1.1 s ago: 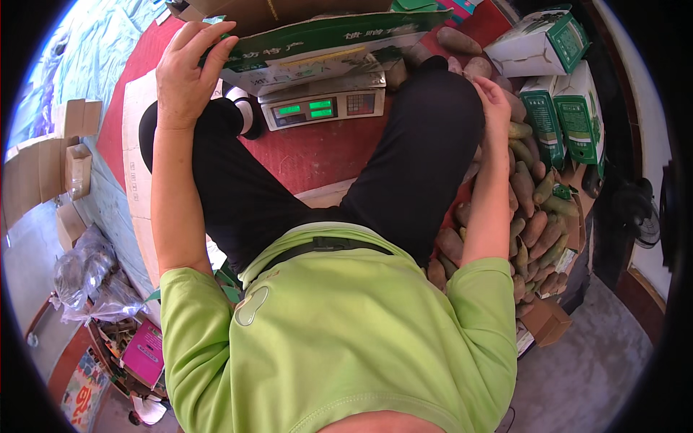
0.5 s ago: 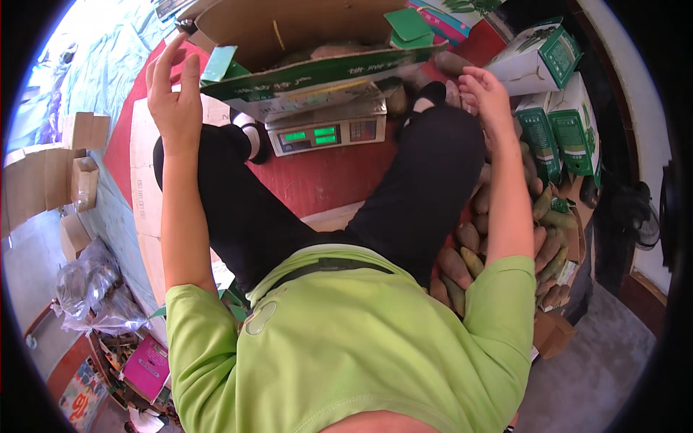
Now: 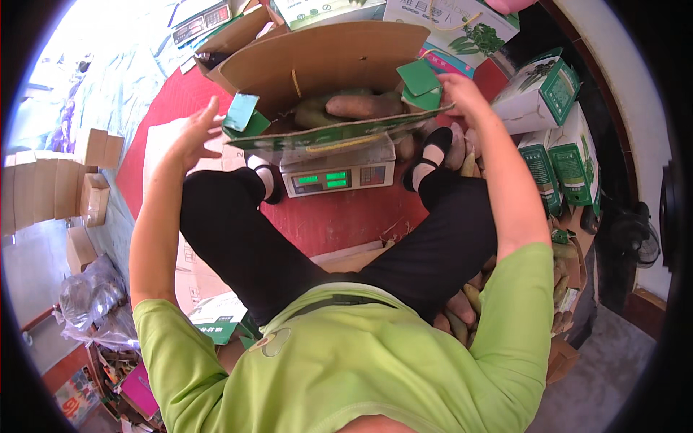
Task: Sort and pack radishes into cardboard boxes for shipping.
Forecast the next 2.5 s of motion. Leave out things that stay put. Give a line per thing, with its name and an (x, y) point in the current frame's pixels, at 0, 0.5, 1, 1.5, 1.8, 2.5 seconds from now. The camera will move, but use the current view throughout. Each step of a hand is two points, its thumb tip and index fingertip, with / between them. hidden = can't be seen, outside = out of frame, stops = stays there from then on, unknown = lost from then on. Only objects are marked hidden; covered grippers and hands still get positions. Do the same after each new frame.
open green and white cardboard box of radishes: (334, 97) (329, 97) (328, 91) (261, 79) (170, 151) (203, 297)
left hand: (216, 97)/(218, 110) (222, 101)/(234, 120) (226, 89)/(241, 108) (130, 114)/(161, 116) (88, 202)/(111, 191) (152, 297)/(156, 299)
right hand: (443, 83)/(433, 79) (439, 86)/(429, 85) (440, 87)/(430, 77) (402, 19)/(394, 8) (259, 67)/(248, 48) (242, 249)/(241, 252)

